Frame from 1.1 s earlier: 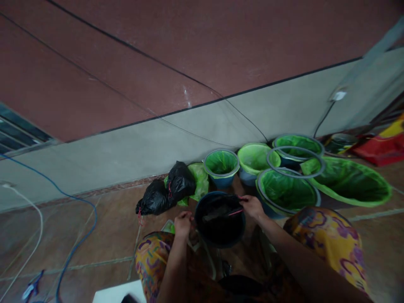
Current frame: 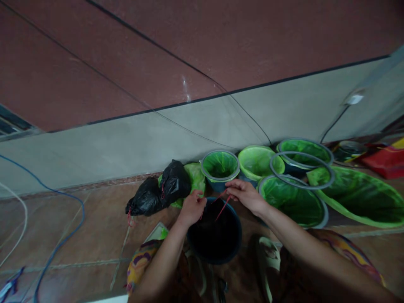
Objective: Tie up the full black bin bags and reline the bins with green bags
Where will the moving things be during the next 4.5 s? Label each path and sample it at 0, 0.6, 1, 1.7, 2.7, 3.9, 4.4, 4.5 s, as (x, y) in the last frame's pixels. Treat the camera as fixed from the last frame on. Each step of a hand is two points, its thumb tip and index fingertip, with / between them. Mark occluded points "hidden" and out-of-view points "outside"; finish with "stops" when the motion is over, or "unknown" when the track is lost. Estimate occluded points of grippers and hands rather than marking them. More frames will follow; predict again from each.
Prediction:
left hand: (203, 198)/(205, 196) (209, 195)/(212, 188) (209, 212)/(214, 211) (211, 202)/(215, 211) (211, 200)/(214, 204) (207, 204)/(211, 207) (206, 200)/(206, 207) (207, 198)/(208, 206)

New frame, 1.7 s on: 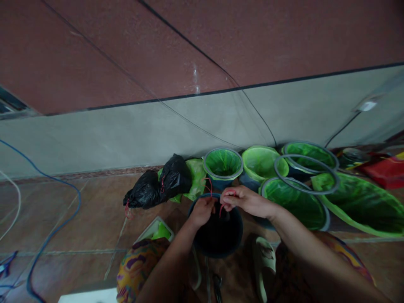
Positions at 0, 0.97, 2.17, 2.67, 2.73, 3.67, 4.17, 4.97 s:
left hand: (214, 200)/(218, 209) (214, 198)/(217, 202) (210, 202)/(213, 205) (210, 197)/(209, 205) (211, 195)/(211, 203) (217, 199)/(216, 202) (215, 206)/(214, 205) (213, 202)/(216, 205)
right hand: (222, 199)/(224, 205) (220, 206)/(224, 214) (221, 197)/(219, 202) (221, 194)/(221, 199) (219, 192)/(220, 199) (217, 204)/(214, 205) (219, 206)/(219, 209) (220, 202)/(216, 208)

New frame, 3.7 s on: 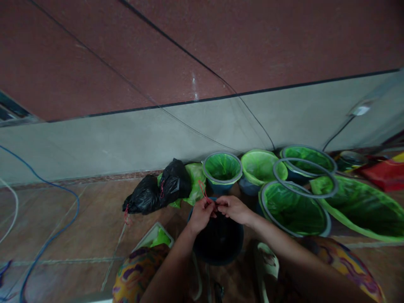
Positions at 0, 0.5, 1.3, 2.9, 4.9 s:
black bin bag with red drawstring: (218, 233) (219, 232) (219, 234) (220, 236) (143, 181)
left hand: (216, 204)/(216, 207) (215, 211)/(214, 210) (213, 207)/(216, 210) (213, 215)/(219, 215) (169, 186)/(164, 177)

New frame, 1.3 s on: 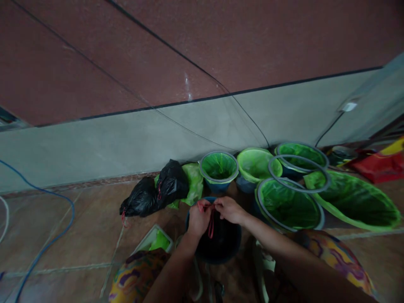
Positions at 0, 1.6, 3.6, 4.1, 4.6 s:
black bin bag with red drawstring: (217, 233) (219, 235) (140, 184) stops
left hand: (211, 207)/(213, 210) (211, 215)/(217, 214) (166, 188)/(161, 178) (172, 189)/(169, 179) (170, 189)/(167, 178)

